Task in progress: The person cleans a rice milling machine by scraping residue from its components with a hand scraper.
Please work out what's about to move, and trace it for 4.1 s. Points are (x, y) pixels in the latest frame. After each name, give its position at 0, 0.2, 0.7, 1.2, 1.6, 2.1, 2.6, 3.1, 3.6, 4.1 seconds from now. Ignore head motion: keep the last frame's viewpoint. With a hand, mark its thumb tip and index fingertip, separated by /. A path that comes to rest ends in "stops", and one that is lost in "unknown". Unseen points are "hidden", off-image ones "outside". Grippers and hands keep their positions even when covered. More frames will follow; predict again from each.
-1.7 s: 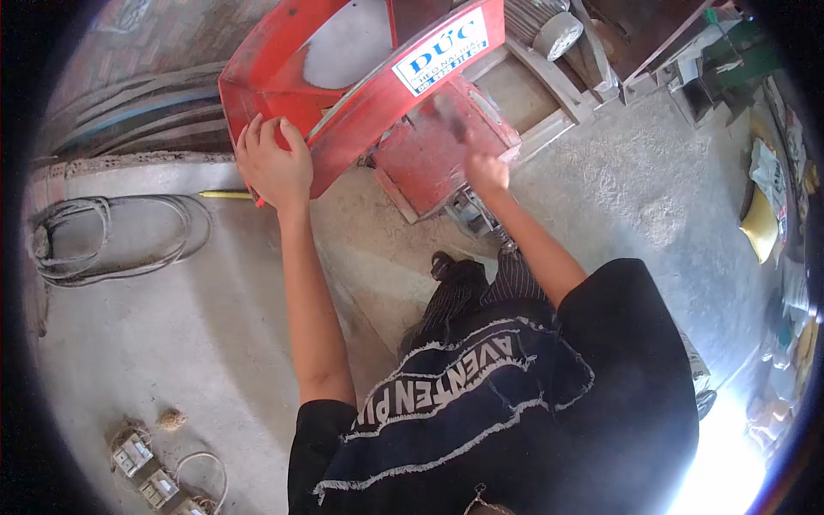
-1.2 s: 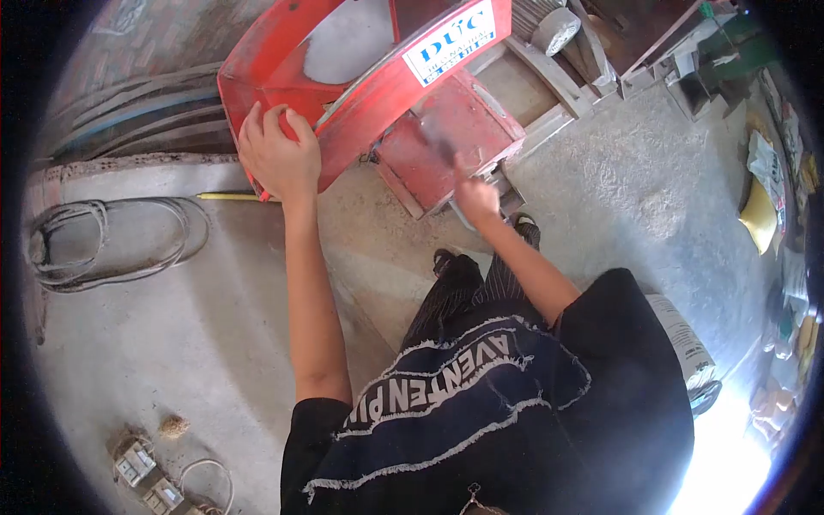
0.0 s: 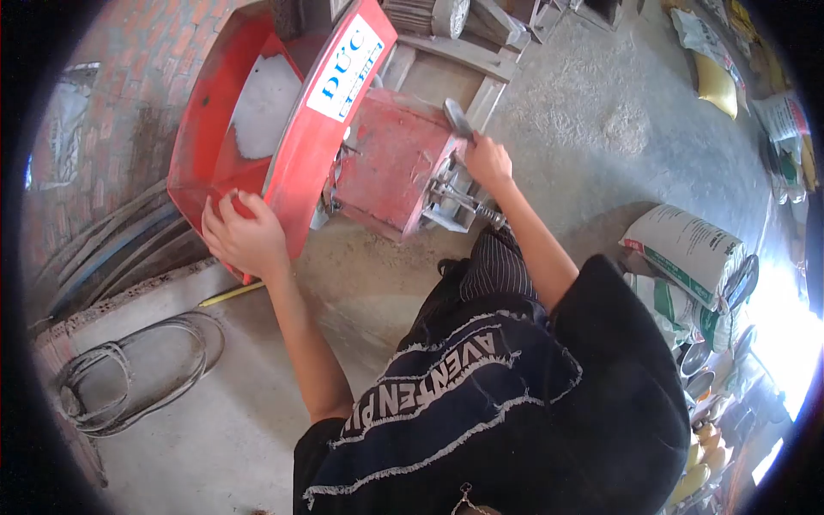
dark flat hand scraper: (461, 122) (457, 112) (454, 98) (454, 104) (452, 96) (452, 111) (450, 118) (440, 108) (428, 94) (389, 85)
right hand: (472, 145)/(475, 135) (470, 131)/(472, 130) (466, 116)/(467, 113) (469, 124)/(469, 115) (465, 112)/(464, 105) (470, 129)/(469, 122) (467, 137)/(464, 124) (457, 131)/(458, 116) (443, 112)/(442, 105) (404, 101)/(402, 95)

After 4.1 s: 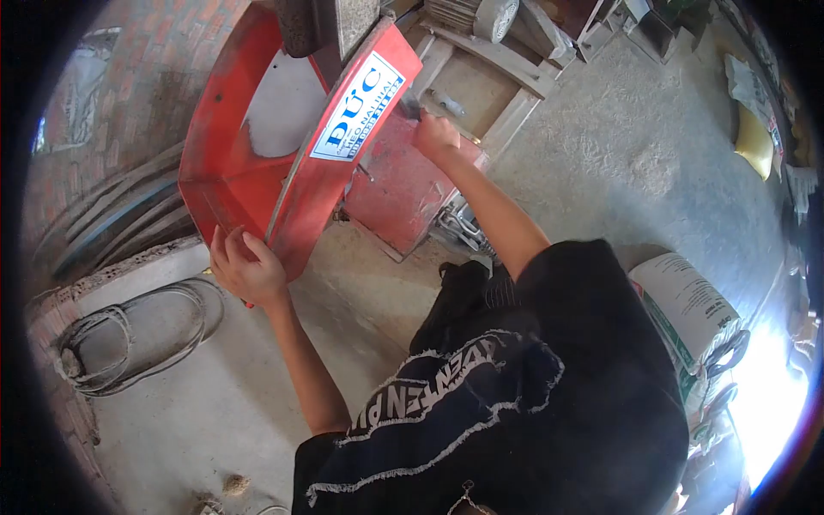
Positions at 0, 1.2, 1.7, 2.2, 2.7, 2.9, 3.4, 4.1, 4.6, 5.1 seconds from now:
dark flat hand scraper: (411, 108) (419, 134) (442, 148) (422, 174) (438, 136) (430, 129) (430, 138) (447, 148) (421, 137) (413, 129)
right hand: (424, 130)/(424, 120) (433, 155)/(432, 142) (455, 172)/(456, 155) (456, 198)/(446, 178) (458, 161)/(453, 142) (456, 153)/(447, 134) (460, 166)/(449, 145) (478, 182)/(466, 159) (444, 165)/(436, 144) (430, 149)/(426, 129)

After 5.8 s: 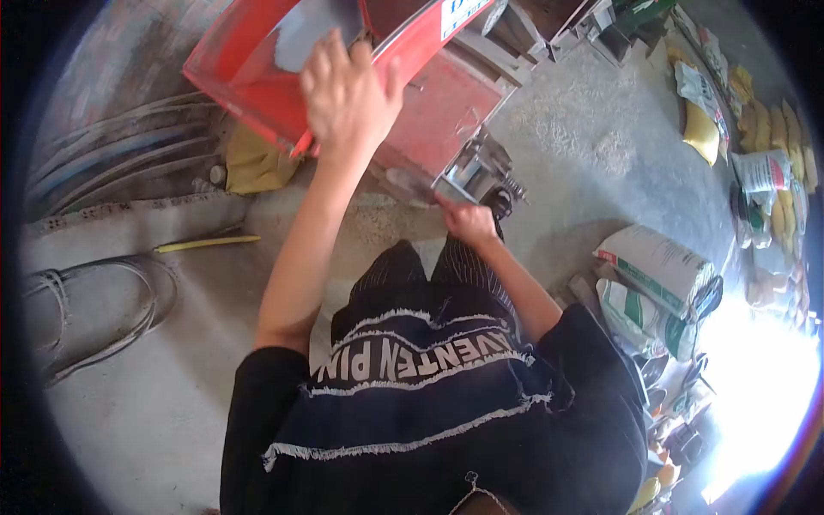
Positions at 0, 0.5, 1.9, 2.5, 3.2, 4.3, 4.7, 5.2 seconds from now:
dark flat hand scraper: (416, 189) (429, 212) (343, 201) (345, 180) (341, 159) (318, 140) (325, 137) (318, 136)
left hand: (388, 61)/(357, 52) (240, 200)/(233, 192) (407, 304)/(406, 303) (418, 304)/(418, 303) (375, 311)/(375, 311) (301, 279)/(300, 276) (295, 281)/(294, 277) (288, 276)/(288, 273)
right hand: (447, 212)/(437, 193) (456, 225)/(453, 202) (358, 201)/(344, 189) (368, 197)/(353, 174) (361, 183)/(349, 160) (330, 169)/(322, 149) (336, 164)/(328, 145) (327, 162)/(322, 142)

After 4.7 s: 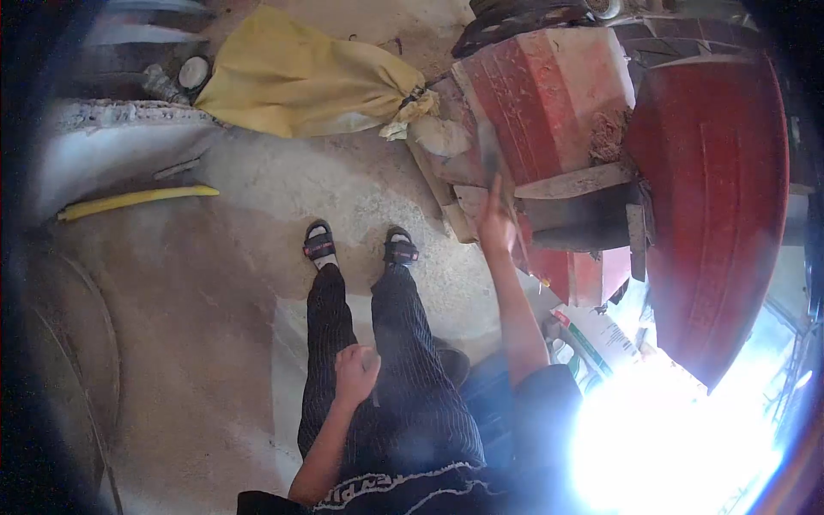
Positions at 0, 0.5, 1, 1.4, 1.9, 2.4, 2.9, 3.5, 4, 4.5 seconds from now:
dark flat hand scraper: (491, 158) (487, 153) (482, 145) (464, 100) (464, 91) (459, 79) (464, 94) (521, 104) (504, 111) (483, 98)
left hand: (378, 360)/(369, 349) (369, 354)/(361, 342) (371, 351)/(362, 341) (364, 348)/(356, 338) (358, 344)/(351, 335) (351, 345)/(343, 333) (350, 344)/(344, 335) (355, 346)/(349, 337) (349, 345)/(342, 337) (349, 343)/(345, 337)
right hand: (484, 205)/(497, 178) (479, 199)/(496, 171) (474, 183)/(495, 156) (459, 149)/(477, 119) (472, 138)/(479, 110) (465, 129)/(478, 105) (467, 138)/(482, 116) (489, 150)/(524, 133) (487, 156)/(510, 143) (452, 132)/(467, 137)

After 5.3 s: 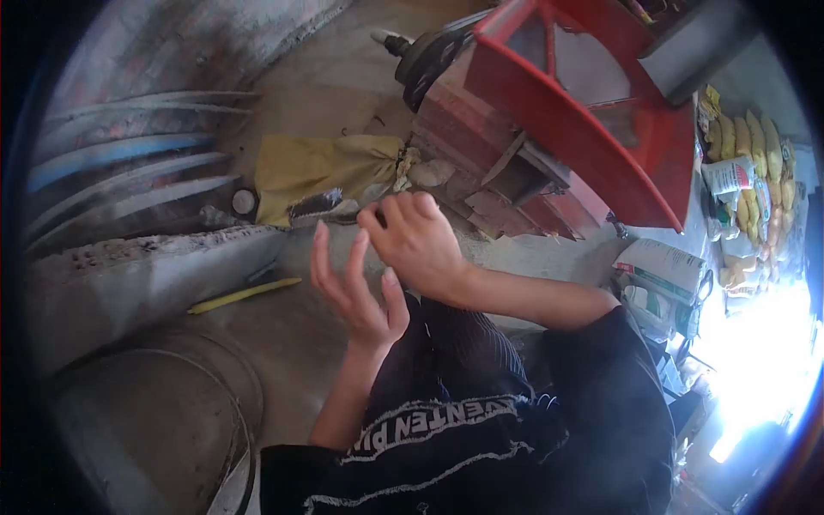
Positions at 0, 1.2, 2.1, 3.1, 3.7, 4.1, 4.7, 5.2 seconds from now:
dark flat hand scraper: (335, 206) (455, 81) (444, 84) (447, 48) (443, 87) (445, 108) (424, 77) (467, 84)
left hand: (385, 267)/(353, 235) (358, 203)/(353, 184) (359, 213)/(356, 198) (358, 237)/(353, 222) (361, 248)/(357, 232) (357, 257)/(352, 243) (353, 258)/(348, 245) (350, 253)/(343, 242)
right hand: (388, 236)/(379, 213) (444, 110)/(460, 97) (434, 106)/(452, 98) (433, 78)/(452, 66) (426, 114)/(446, 100) (429, 137)/(446, 120) (423, 121)/(432, 100) (447, 110)/(468, 102)

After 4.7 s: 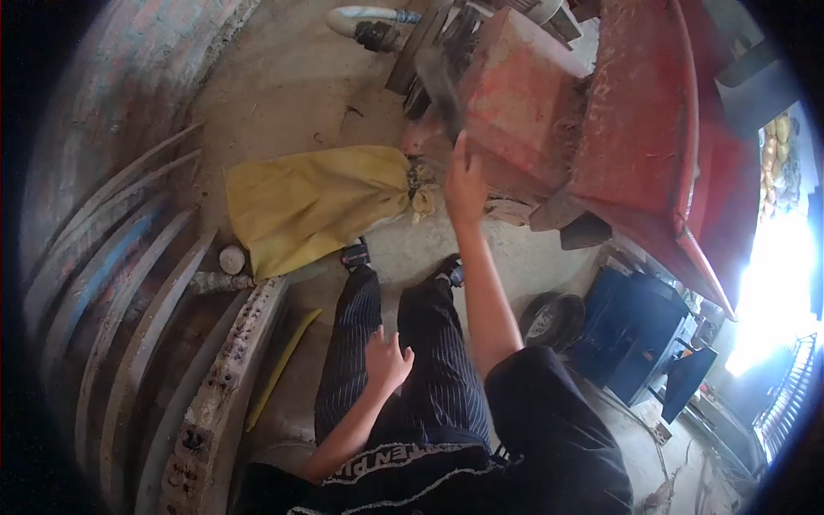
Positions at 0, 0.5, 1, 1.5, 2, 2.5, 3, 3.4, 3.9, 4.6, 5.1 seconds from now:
dark flat hand scraper: (444, 99) (527, 125) (522, 145) (523, 130) (498, 144) (547, 159) (540, 129) (544, 127) (529, 167) (525, 193) (508, 197)
right hand: (456, 168)/(466, 140) (504, 173)/(531, 156) (509, 188)/(535, 170) (502, 173)/(528, 153) (492, 195)/(521, 172) (528, 198)/(556, 178) (537, 176)/(561, 156) (538, 173)/(561, 153) (516, 217)/(541, 195) (487, 208)/(494, 213) (479, 223)/(491, 224)

